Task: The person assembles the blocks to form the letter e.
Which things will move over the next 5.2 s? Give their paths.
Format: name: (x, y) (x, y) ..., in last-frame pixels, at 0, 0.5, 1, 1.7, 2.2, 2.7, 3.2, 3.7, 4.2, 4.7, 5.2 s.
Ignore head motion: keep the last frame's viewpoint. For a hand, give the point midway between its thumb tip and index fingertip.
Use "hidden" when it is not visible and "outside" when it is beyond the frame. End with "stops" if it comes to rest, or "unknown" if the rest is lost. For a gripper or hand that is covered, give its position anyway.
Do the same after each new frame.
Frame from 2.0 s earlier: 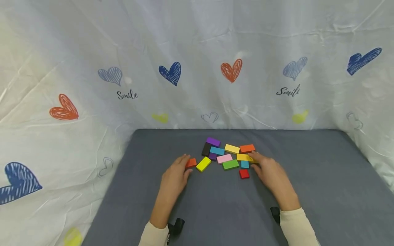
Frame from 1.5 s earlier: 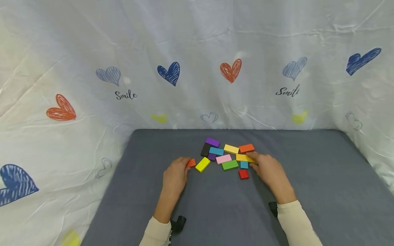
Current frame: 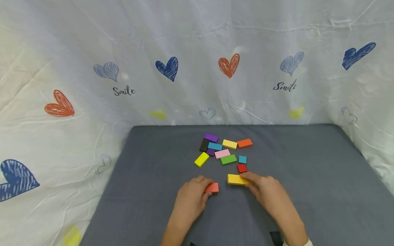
coral orange rectangular block: (211, 188) (213, 195) (216, 196) (220, 197) (214, 195) stops
long golden yellow block: (239, 180) (238, 194) stops
left hand: (211, 189) (214, 196) (217, 199) (224, 197) (231, 209) (236, 212) stops
right hand: (242, 183) (240, 197) (238, 200) (238, 201) (237, 200) (237, 200) (238, 194) (254, 157) (247, 143) (244, 145) (248, 146)

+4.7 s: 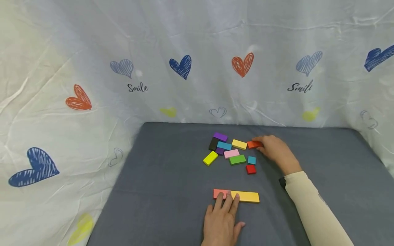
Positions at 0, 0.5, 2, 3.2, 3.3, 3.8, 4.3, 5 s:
orange rectangular block: (254, 144) (258, 146) (253, 179) (254, 180) stops
right hand: (254, 145) (258, 147) (253, 183) (252, 183) (252, 183) (253, 185) stops

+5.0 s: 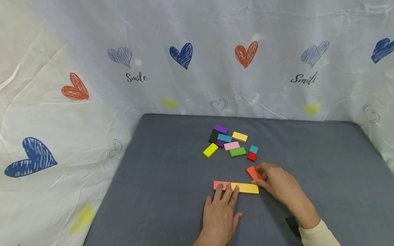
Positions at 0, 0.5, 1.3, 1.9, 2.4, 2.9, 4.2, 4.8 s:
short pale yellow block: (240, 137) (240, 137) (240, 137) (240, 137) (240, 137) (243, 137) (237, 159) (237, 163)
right hand: (253, 179) (258, 173) (250, 148) (244, 137) (242, 140) (246, 140) (240, 163) (240, 167)

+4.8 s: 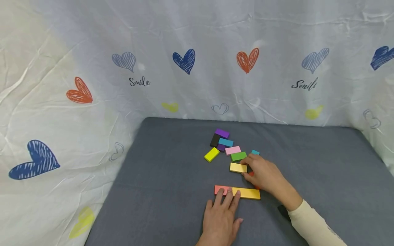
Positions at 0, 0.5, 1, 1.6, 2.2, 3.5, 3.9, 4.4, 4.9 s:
right hand: (241, 171) (241, 171) (242, 172) (242, 172) (241, 171) (242, 156) (241, 156) stops

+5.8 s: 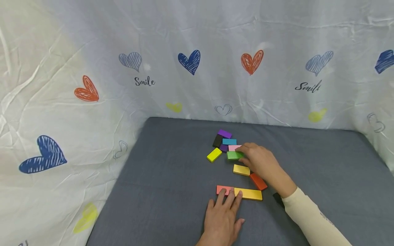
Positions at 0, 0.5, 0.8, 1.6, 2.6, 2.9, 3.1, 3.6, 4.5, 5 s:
green rectangular block: (235, 156) (229, 160) (225, 164) (224, 168) stops
right hand: (238, 157) (231, 162) (227, 166) (225, 171) (226, 171) (226, 171) (226, 171) (225, 168) (233, 156) (233, 154)

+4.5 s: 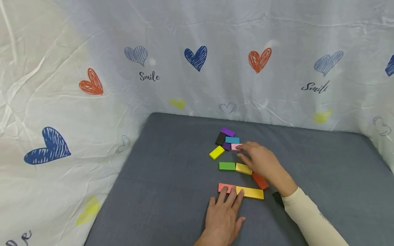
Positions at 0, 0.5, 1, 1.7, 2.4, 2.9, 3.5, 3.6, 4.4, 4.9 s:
light pink rectangular block: (236, 147) (236, 147) (239, 147) (240, 148) (226, 154) (215, 165) (212, 172) stops
right hand: (236, 155) (236, 153) (239, 147) (241, 148) (227, 152) (217, 162) (213, 169) stops

